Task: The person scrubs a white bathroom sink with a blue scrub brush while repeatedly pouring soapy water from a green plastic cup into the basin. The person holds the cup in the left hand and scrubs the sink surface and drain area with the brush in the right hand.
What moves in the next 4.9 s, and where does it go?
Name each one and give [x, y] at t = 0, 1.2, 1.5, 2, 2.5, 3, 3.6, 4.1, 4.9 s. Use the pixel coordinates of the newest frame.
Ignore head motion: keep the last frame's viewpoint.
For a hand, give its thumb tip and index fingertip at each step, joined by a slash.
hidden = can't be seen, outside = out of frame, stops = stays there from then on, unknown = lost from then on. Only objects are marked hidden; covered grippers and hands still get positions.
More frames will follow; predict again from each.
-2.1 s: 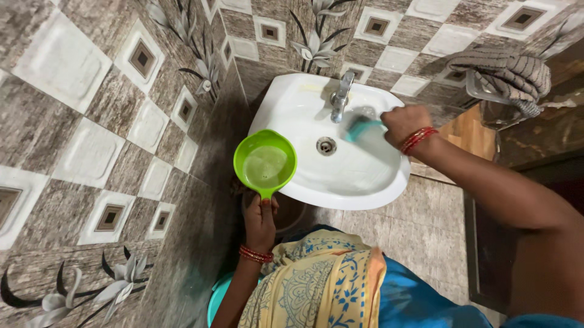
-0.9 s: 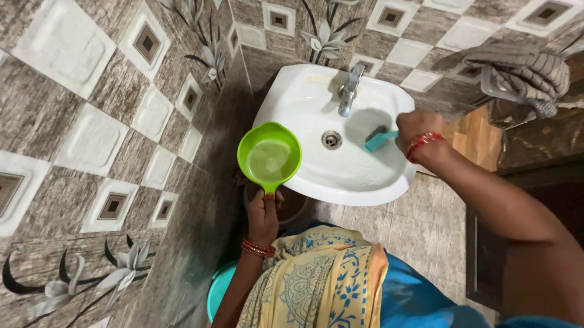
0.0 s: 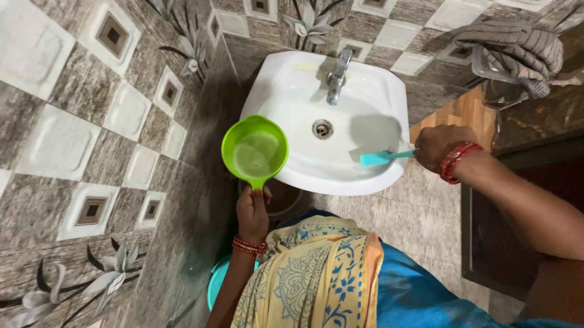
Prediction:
blue scrub brush: [387, 158] [376, 168] [383, 166] [361, 175] [355, 167] [364, 144] [335, 159] [310, 159] [303, 146]
right hand: [417, 148]/[427, 153] [411, 165]/[420, 165] [413, 167]/[416, 166] [399, 182]/[399, 181] [388, 174]/[385, 170] [380, 173]/[382, 172] [362, 172]/[362, 167] [339, 169]/[339, 165] [326, 157]/[326, 152]

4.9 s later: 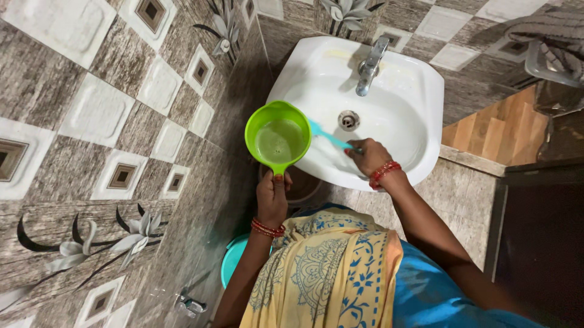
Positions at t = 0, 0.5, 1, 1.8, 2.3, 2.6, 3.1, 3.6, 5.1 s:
blue scrub brush: [327, 136] [347, 117] [334, 123] [347, 108] [341, 108] [390, 118] [389, 117] [391, 117] [338, 147]
right hand: [349, 150]/[349, 145] [356, 143]/[359, 144] [349, 143]/[352, 139] [368, 127]/[369, 123] [363, 128]/[364, 121] [407, 137]/[410, 135] [411, 137]/[412, 130] [411, 131]/[414, 125] [366, 163]/[367, 158]

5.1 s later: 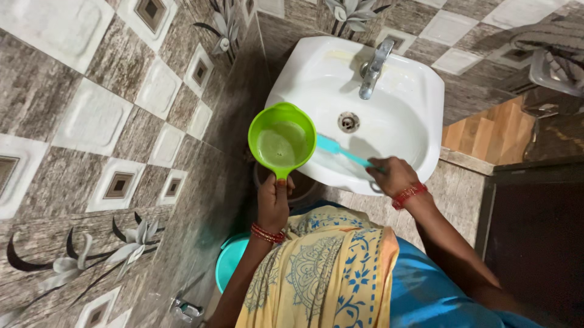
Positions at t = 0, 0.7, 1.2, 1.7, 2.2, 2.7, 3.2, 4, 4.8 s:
blue scrub brush: [341, 151] [342, 118] [341, 118] [334, 118] [336, 118] [342, 121] [337, 140] [355, 140] [365, 156]
right hand: [369, 168]/[370, 162] [359, 143]/[361, 141] [358, 144]/[361, 140] [350, 143]/[353, 141] [349, 141]/[354, 141] [353, 145]/[358, 144] [358, 159]/[360, 153] [373, 163]/[376, 158] [391, 175]/[392, 169]

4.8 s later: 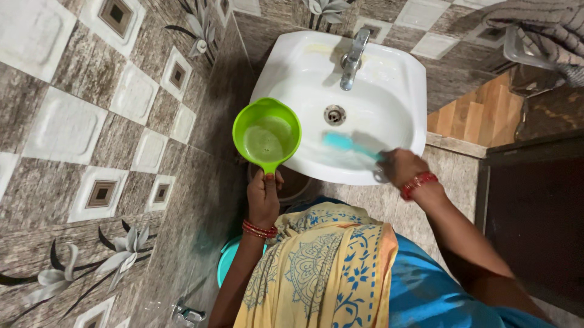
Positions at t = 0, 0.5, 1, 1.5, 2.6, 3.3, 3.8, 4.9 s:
blue scrub brush: [352, 146] [376, 135] [389, 132] [394, 132] [376, 114] [396, 133] [395, 146] [381, 162]
right hand: [379, 162]/[380, 156] [396, 158]/[397, 157] [414, 154]/[416, 150] [427, 149]/[427, 146] [402, 129]/[402, 129] [427, 150]/[429, 152] [431, 147]/[435, 149] [422, 169]/[421, 163]

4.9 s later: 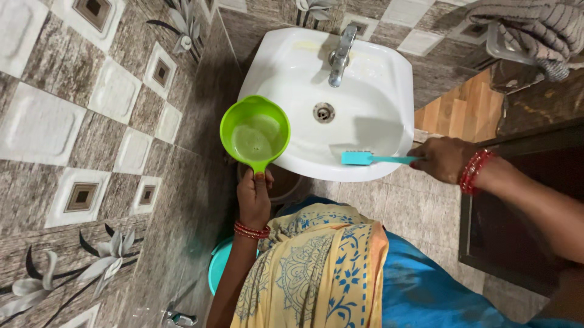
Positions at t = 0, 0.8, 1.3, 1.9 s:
blue scrub brush: [372, 159] [359, 142] [349, 148] [340, 146]
right hand: [413, 164]/[411, 159] [382, 163]/[381, 158] [370, 168]/[373, 168] [365, 161]/[363, 154]

